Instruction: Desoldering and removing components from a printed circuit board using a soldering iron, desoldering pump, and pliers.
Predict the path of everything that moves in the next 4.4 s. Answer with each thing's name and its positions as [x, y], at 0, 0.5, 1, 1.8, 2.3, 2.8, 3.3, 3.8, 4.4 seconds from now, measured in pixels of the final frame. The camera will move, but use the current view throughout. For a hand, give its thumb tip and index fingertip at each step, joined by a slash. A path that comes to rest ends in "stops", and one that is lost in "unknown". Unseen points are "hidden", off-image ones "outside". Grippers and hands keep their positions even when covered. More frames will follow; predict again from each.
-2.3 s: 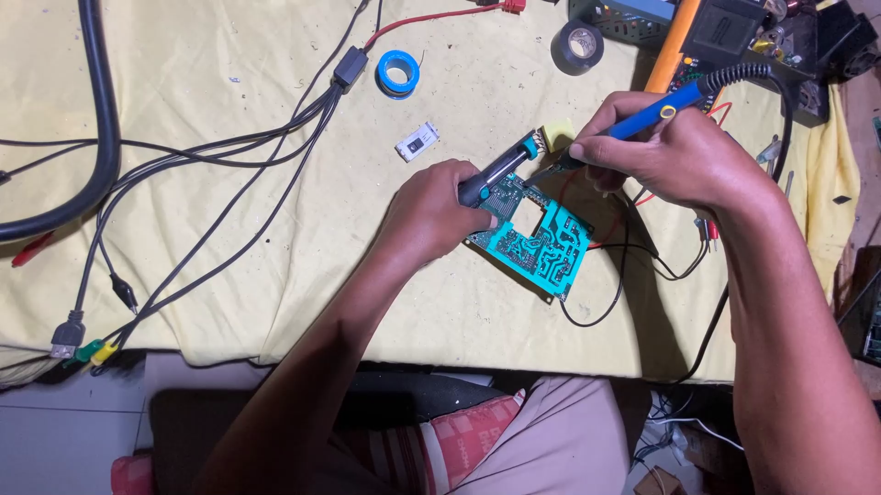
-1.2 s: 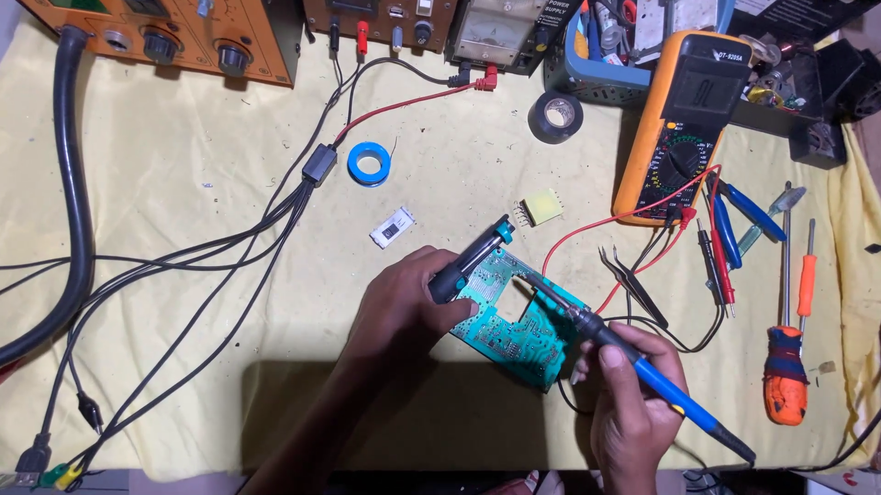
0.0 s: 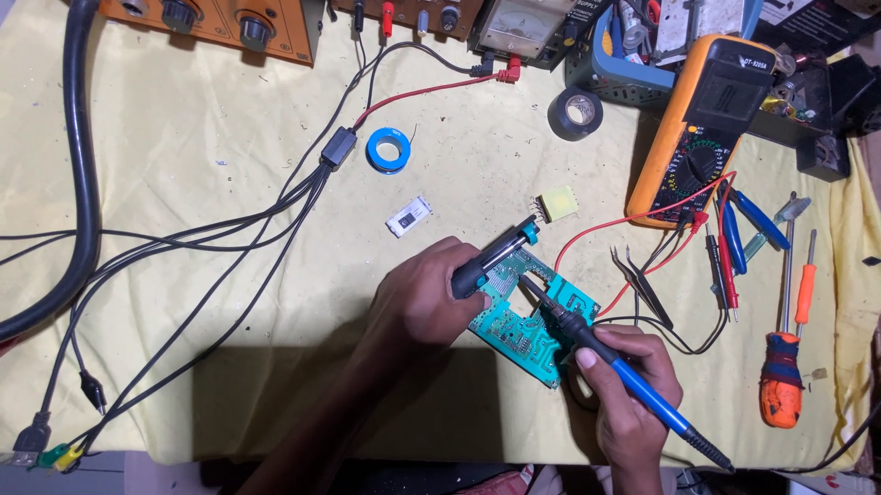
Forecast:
blue soldering iron with yellow dial: [613, 362] [624, 354] [626, 349] [612, 362] [619, 355] [629, 340] [633, 332] [635, 340] [634, 327]
right hand: [586, 354]/[600, 339] [587, 343]/[599, 327] [587, 341]/[596, 324] [571, 351]/[579, 338] [577, 345]/[587, 332] [597, 336]/[607, 320] [611, 325]/[617, 316] [603, 326]/[611, 321] [601, 325]/[613, 313]

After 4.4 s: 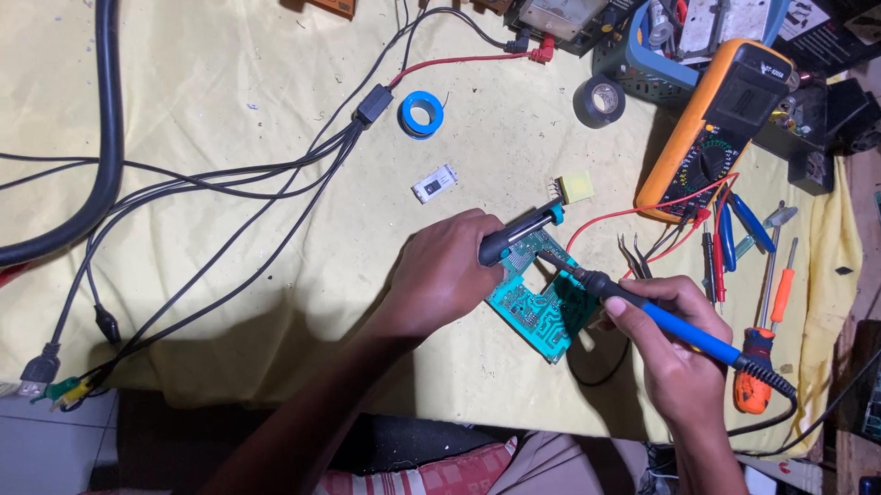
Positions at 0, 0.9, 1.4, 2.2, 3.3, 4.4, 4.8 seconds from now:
blue soldering iron with yellow dial: [644, 307] [648, 288] [649, 297] [642, 316] [629, 332] [651, 271] [640, 322]
right hand: [612, 303]/[624, 293] [615, 287]/[623, 281] [614, 294]/[621, 283] [611, 310]/[622, 296] [605, 319]/[614, 313] [607, 263]/[618, 252] [619, 300]/[619, 300]

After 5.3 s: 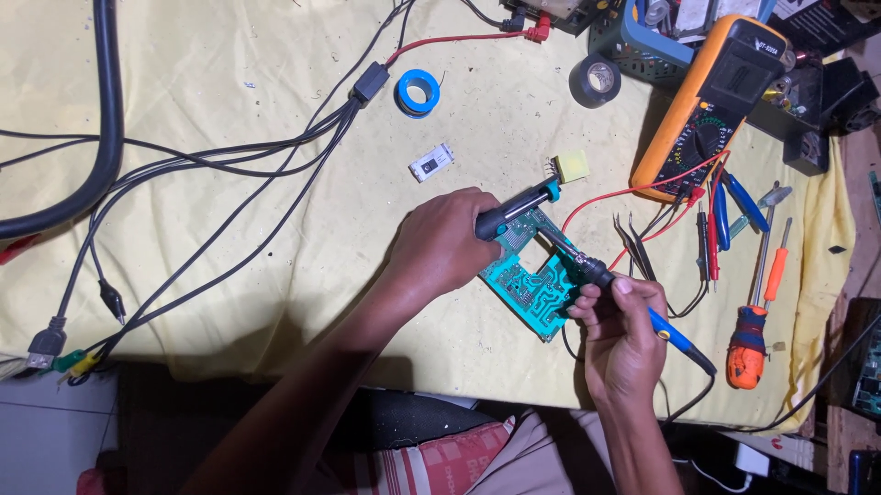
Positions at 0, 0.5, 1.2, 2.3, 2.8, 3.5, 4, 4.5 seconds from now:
blue soldering iron with yellow dial: [629, 298] [633, 304] [632, 303] [648, 286] [655, 282] outside outside outside
black and teal desoldering pump: [507, 210] [507, 211] [508, 210] [508, 209] [508, 209] [511, 201] [505, 195] [491, 195]
left hand: [492, 247]/[496, 223] [501, 245]/[500, 228] [500, 245]/[500, 228] [496, 246]/[500, 222] [495, 248]/[499, 226] [522, 241]/[503, 239] [516, 232]/[499, 234] [510, 227]/[496, 220]
right hand: [624, 282]/[621, 282] [613, 285]/[615, 288] [613, 285]/[615, 288] [614, 276]/[619, 265] [618, 273]/[621, 261] outside outside outside/[872, 132]

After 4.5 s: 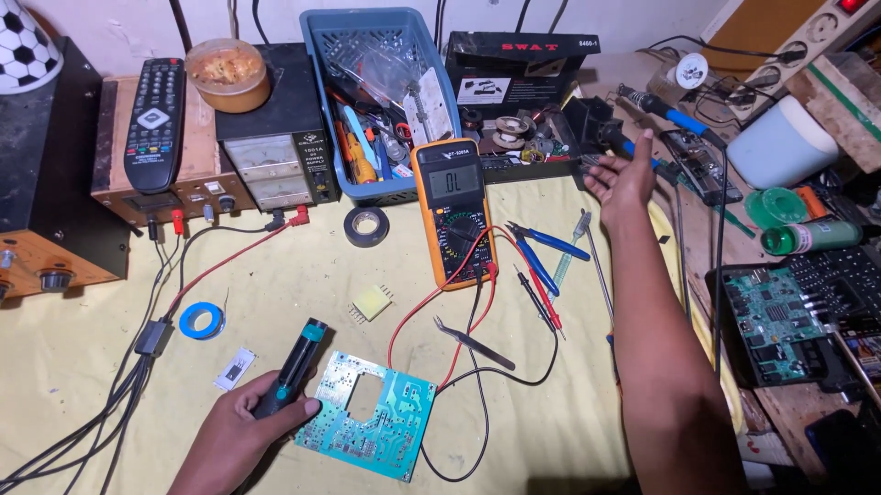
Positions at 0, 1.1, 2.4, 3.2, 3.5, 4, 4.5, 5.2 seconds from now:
blue soldering iron with black grip: [672, 117] [699, 120] [468, 424] stops
black and teal desoldering pump: [293, 374] [298, 379] [307, 405] stops
left hand: [316, 396]/[319, 387] [316, 409]/[321, 394] [329, 445]/[306, 438] stops
right hand: [651, 131]/[620, 144] [724, 120]/[709, 114] [438, 419]/[436, 400] [438, 420]/[436, 396] [437, 424]/[435, 399] stops

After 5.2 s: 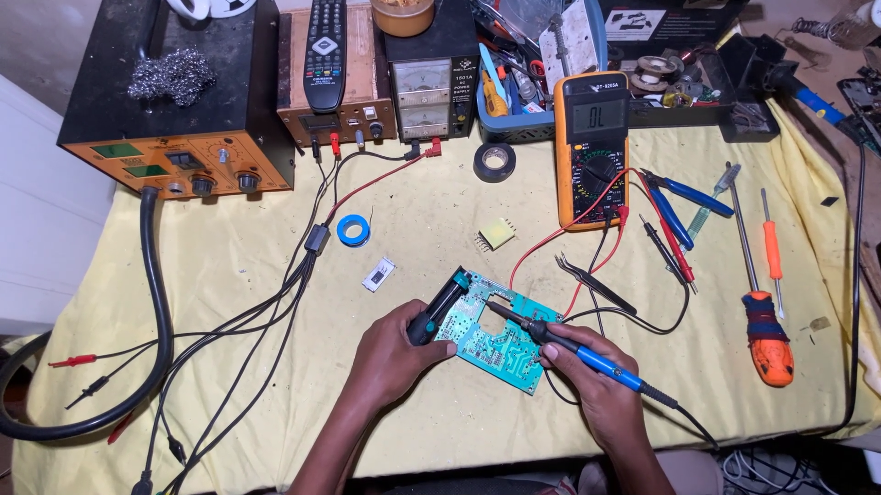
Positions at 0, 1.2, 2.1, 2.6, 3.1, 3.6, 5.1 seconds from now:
right hand: [548, 350]/[548, 325] [559, 336]/[552, 318] [560, 336]/[551, 317] [564, 337]/[556, 321] [559, 341]/[552, 321] [554, 348]/[551, 325] [555, 341]/[550, 319]

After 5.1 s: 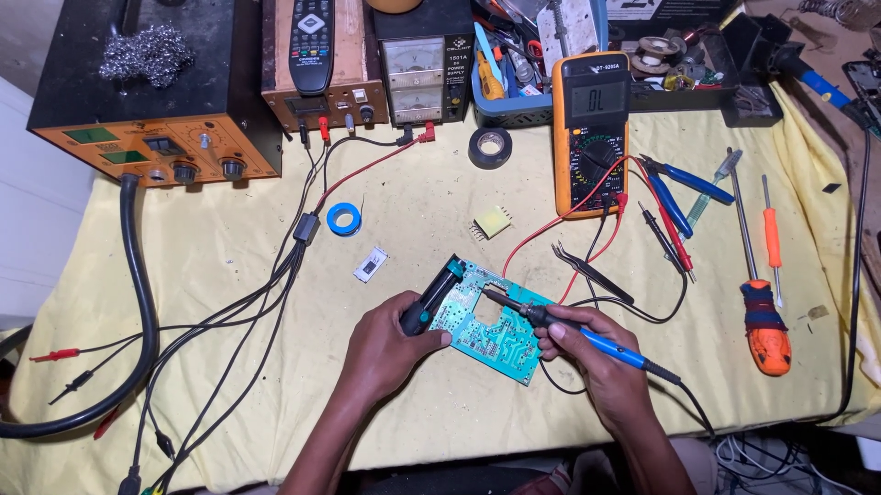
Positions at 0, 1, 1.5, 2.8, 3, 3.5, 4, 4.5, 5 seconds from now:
blue soldering iron with black grip: [581, 331] [564, 298] [560, 303] [555, 308] stops
black and teal desoldering pump: [429, 300] [417, 265] [417, 264] [364, 190] [372, 173] [420, 251] stops
green printed circuit board: [491, 322] [475, 290] stops
left hand: [449, 335]/[433, 325] [431, 301]/[421, 287] [433, 301]/[421, 288] [368, 179]/[368, 158] [411, 171]/[396, 160] [435, 283]/[421, 274] stops
right hand: [552, 331]/[546, 308] [533, 291]/[530, 273] [528, 297]/[528, 277] [526, 302]/[524, 284] [526, 302]/[525, 283] [531, 301]/[527, 283] [527, 304]/[525, 285] stops

